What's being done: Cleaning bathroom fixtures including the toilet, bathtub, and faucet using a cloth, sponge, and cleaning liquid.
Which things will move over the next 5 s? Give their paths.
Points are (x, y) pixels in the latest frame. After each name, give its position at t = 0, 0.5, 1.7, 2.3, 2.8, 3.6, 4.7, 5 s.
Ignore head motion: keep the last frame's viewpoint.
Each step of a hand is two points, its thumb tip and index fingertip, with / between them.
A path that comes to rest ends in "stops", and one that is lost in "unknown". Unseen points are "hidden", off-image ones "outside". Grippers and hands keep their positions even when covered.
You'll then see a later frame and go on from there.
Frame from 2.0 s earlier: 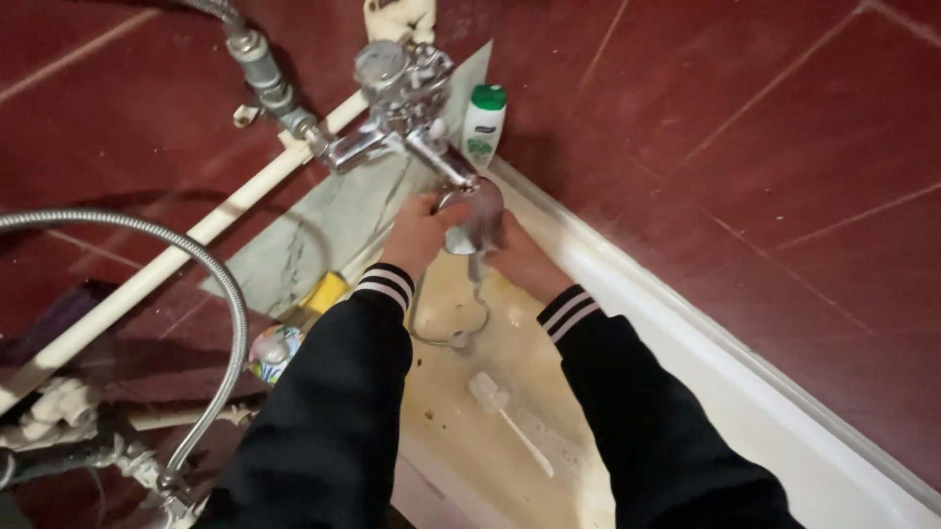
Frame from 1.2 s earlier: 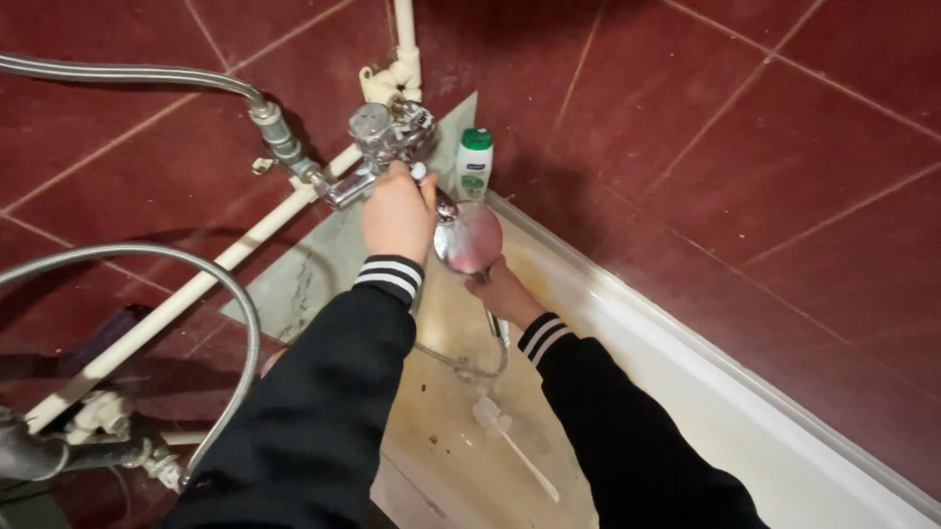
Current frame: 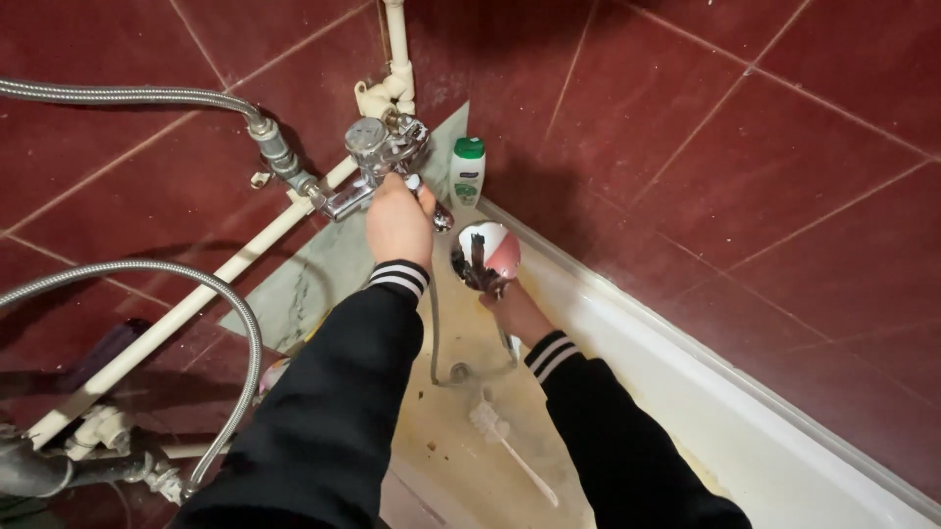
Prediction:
chrome handheld shower head: (485, 256) (507, 186) (403, 103) (420, 68) (431, 135) (599, 393) (642, 397) (610, 405)
chrome faucet lever: (409, 159) (405, 166) (370, 180) (379, 170) (398, 183) (411, 161) stops
left hand: (421, 188)/(404, 194) (422, 207)/(412, 203) (353, 198)/(351, 179) (358, 179)/(363, 162) (398, 192)/(407, 169) (573, 360)/(568, 365) (549, 336)/(550, 350) (437, 250)/(418, 175)
right hand: (480, 295)/(489, 294) (507, 231)/(540, 213) (426, 145)/(476, 91) (426, 105)/(463, 84) (436, 177)/(472, 118) (609, 321)/(560, 323) (654, 413)/(638, 437) (620, 420)/(610, 440)

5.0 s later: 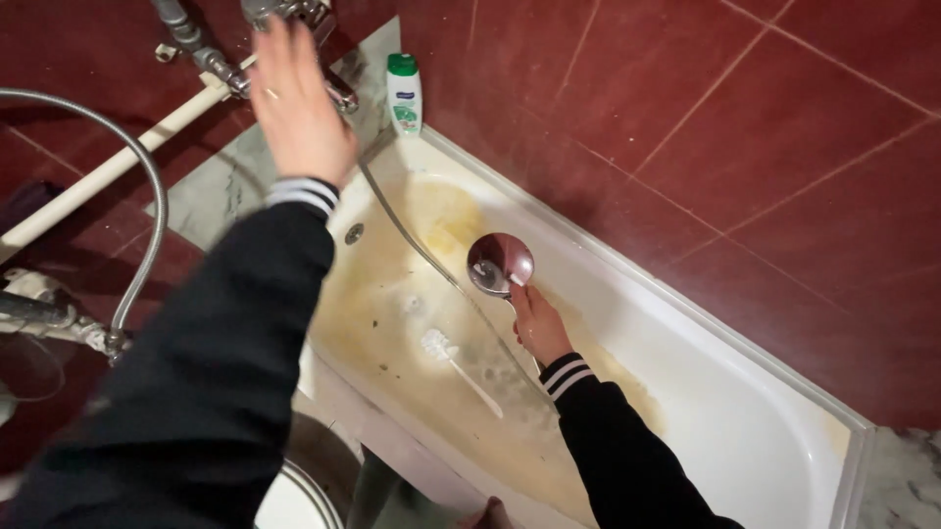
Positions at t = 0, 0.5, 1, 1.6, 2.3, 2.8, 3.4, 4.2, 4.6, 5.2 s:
chrome handheld shower head: (500, 266) (480, 312) (468, 300) (411, 133) (345, 139) (318, 210) stops
chrome faucet lever: (304, 21) (290, 38) (307, 37) (311, 20) (311, 20) hidden hidden hidden hidden hidden
pink detergent bottle with red cap: hidden hidden hidden outside outside outside outside (445, 430) (526, 429) (528, 429)
left hand: (337, 122)/(303, 33) (295, 31)/(279, 32) (326, 82)/(298, 17) (318, 210)/(282, 169) (266, 329)/(237, 313) (213, 462)/(209, 443) outside (445, 431)/(411, 385) (529, 393)/(508, 389) (456, 386)/(447, 391)
right hand: (514, 285)/(510, 309) (483, 323)/(480, 343) (469, 320)/(480, 326) (379, 68)/(374, 62) (330, 194)/(319, 187) (210, 427)/(233, 417) outside (436, 469)/(456, 403) (526, 462)/(522, 418) (522, 442)/(525, 424)

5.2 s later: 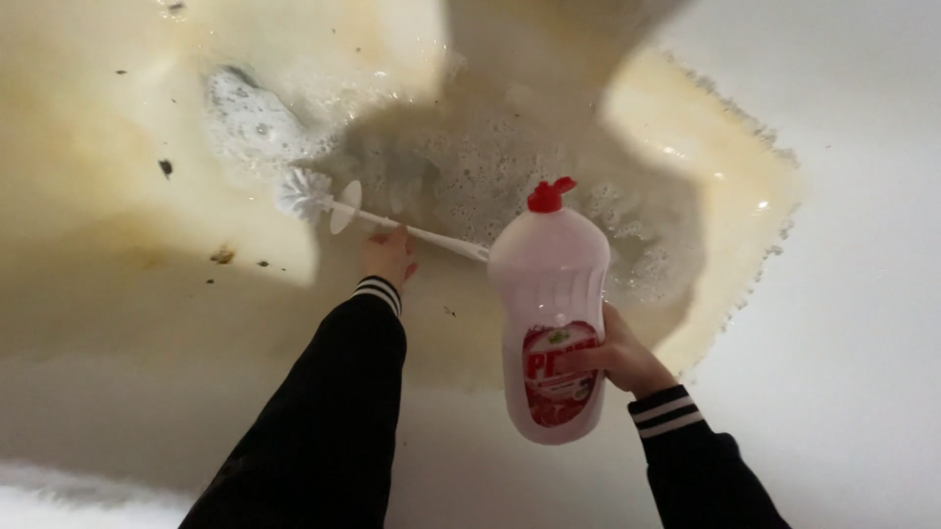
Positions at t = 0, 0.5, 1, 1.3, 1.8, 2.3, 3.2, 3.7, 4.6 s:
white toilet brush: (379, 220) (385, 250) (384, 339) (179, 292) (206, 222) (194, 206) (455, 199) (551, 337) (712, 479)
pink detergent bottle with red cap: (550, 316) (562, 340) (506, 315) (320, 197) (337, 83) (352, 55) (542, 144) (636, 359) outside
left hand: (405, 228)/(394, 234) (402, 245)/(401, 249) (470, 270)/(437, 307) (253, 170)/(304, 225) (286, 23)/(350, 102) outside/(361, 62) (477, 230)/(485, 176) (603, 339)/(579, 343) (786, 495)/(720, 449)
right hand: (542, 368)/(543, 313) (550, 385)/(563, 327) (426, 357)/(506, 277) (100, 253)/(301, 190) (264, 111)/(402, 67) unknown

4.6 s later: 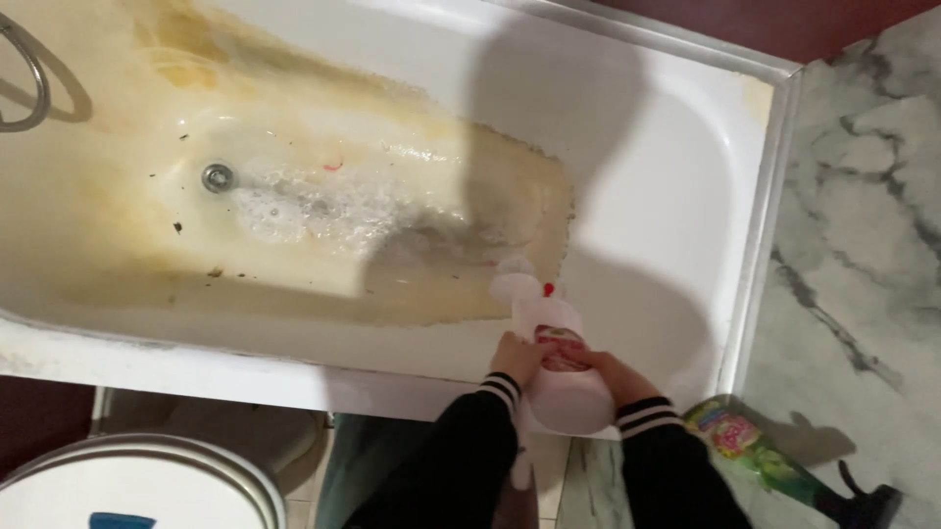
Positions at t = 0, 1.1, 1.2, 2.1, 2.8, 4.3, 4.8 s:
white toilet brush: (518, 345) (580, 288) (572, 300) (359, 336) (183, 295) outside outside
pink detergent bottle with red cap: (562, 363) (629, 329) (618, 342) (402, 366) (171, 281) outside outside
left hand: (551, 338)/(526, 331) (602, 307)/(596, 301) (607, 319)/(580, 305) (390, 339)/(366, 337) (218, 303)/(203, 308) outside outside
right hand: (568, 340)/(557, 352) (652, 317)/(643, 321) (631, 332)/(620, 337) (406, 338)/(398, 357) (233, 303)/(238, 288) outside outside

